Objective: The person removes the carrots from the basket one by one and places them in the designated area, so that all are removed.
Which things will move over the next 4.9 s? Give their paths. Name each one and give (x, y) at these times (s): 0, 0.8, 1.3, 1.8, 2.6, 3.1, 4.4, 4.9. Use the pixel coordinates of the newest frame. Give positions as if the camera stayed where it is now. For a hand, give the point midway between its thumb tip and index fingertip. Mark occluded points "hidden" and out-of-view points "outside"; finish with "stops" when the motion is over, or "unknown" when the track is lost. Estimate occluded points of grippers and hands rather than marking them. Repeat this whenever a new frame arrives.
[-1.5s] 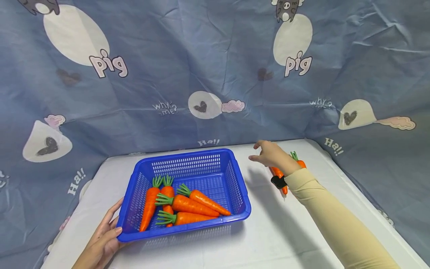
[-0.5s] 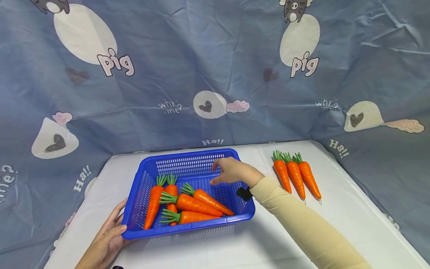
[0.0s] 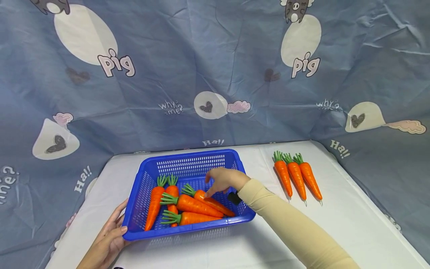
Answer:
orange carrot with green top: (212, 203) (211, 202) (210, 199) (211, 200) (209, 201) (209, 201) (214, 194) (216, 187)
right hand: (202, 190) (202, 198) (200, 196) (200, 198) (199, 198) (199, 199) (204, 190) (206, 184)

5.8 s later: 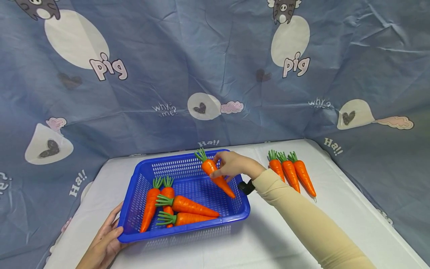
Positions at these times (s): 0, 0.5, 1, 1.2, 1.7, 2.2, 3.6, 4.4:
orange carrot with green top: (217, 176) (224, 170) (233, 166) (236, 165) (245, 166) (255, 167) (266, 178) (264, 179)
right hand: (208, 171) (215, 164) (224, 160) (228, 159) (237, 160) (248, 162) (259, 174) (259, 175)

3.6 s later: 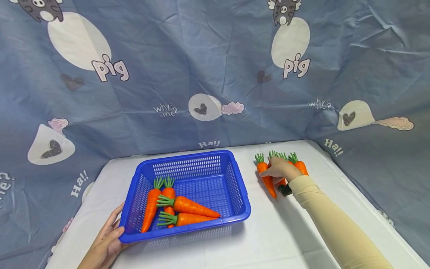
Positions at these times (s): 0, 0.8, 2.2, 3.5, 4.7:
right hand: (260, 174) (259, 175) (237, 164) (194, 181) (181, 203)

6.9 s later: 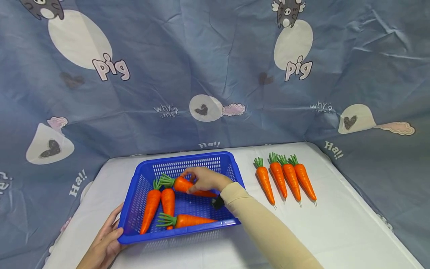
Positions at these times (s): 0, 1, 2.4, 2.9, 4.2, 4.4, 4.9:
orange carrot with green top: (192, 188) (228, 173) (313, 203) (333, 222) (337, 237) (336, 234) (339, 232)
right hand: (179, 186) (215, 164) (302, 190) (321, 208) (325, 220) (325, 219) (327, 217)

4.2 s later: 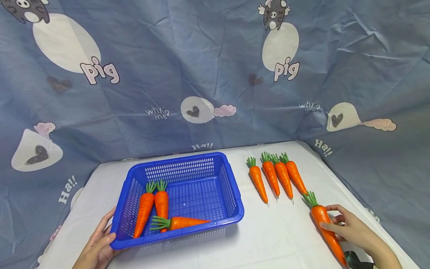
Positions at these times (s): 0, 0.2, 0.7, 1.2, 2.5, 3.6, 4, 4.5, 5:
orange carrot with green top: (184, 222) (184, 222) (184, 222) (184, 222) (184, 222) (184, 222) (184, 222) (184, 222) (187, 211)
right hand: (317, 216) (316, 215) (318, 213) (320, 214) (270, 172) (191, 189) (181, 204) (178, 217) (180, 208)

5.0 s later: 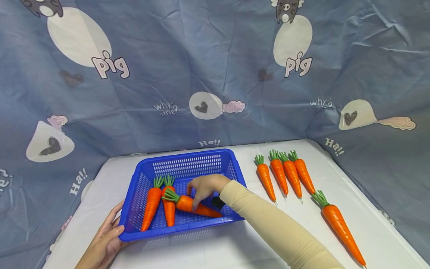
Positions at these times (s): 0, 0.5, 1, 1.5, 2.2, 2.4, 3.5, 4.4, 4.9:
orange carrot with green top: (194, 207) (194, 204) (196, 200) (200, 188) (226, 174) (241, 174) (308, 203) (320, 229) (321, 231)
right hand: (186, 204) (186, 202) (186, 197) (191, 184) (218, 166) (232, 164) (299, 189) (309, 214) (310, 217)

